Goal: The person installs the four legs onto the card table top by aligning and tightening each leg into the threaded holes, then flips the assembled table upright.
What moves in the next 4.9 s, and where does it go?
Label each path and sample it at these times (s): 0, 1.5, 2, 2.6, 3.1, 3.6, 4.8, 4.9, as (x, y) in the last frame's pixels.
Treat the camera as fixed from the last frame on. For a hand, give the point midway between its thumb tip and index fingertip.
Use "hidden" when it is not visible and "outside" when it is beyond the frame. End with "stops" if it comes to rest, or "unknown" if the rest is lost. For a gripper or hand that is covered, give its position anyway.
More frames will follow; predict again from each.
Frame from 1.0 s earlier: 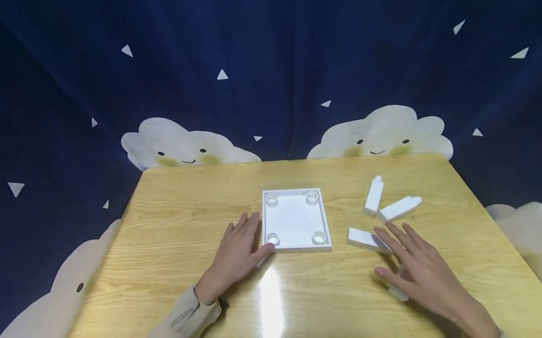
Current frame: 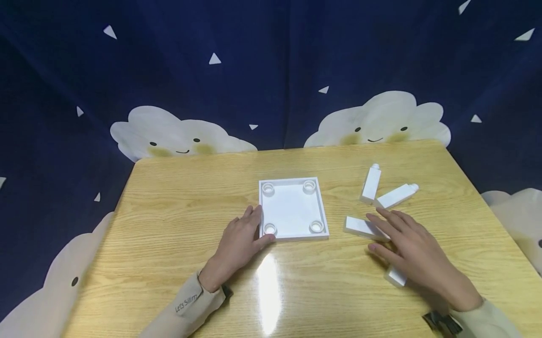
white square table leg: (366, 227) (363, 227) (362, 227) (361, 225) (356, 220) (353, 213) (336, 196) (334, 194)
right hand: (370, 230) (363, 226) (362, 225) (363, 223) (360, 218) (356, 213) (337, 197) (335, 196)

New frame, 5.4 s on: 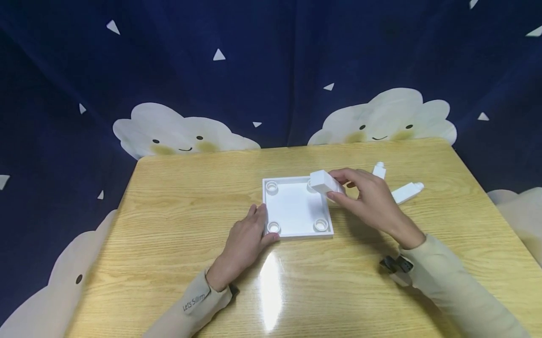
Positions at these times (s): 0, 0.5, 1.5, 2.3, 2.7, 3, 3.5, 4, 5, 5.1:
white square table leg: (327, 184) (325, 183) (312, 180) (299, 178) (297, 178) (295, 176) (292, 174) (284, 174) (274, 170) (274, 170)
right hand: (330, 185) (327, 184) (314, 181) (303, 179) (302, 178) (299, 177) (296, 175) (288, 174) (278, 171) (278, 171)

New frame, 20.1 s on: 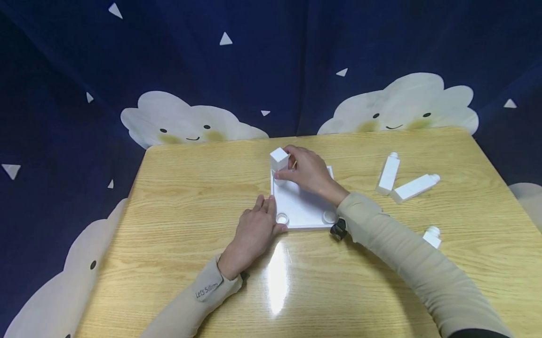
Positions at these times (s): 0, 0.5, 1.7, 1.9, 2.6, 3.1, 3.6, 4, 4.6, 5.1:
right hand: (280, 166) (282, 165) (286, 166) (286, 167) (286, 166) (288, 166) (311, 177) (352, 185) (398, 211) (418, 235)

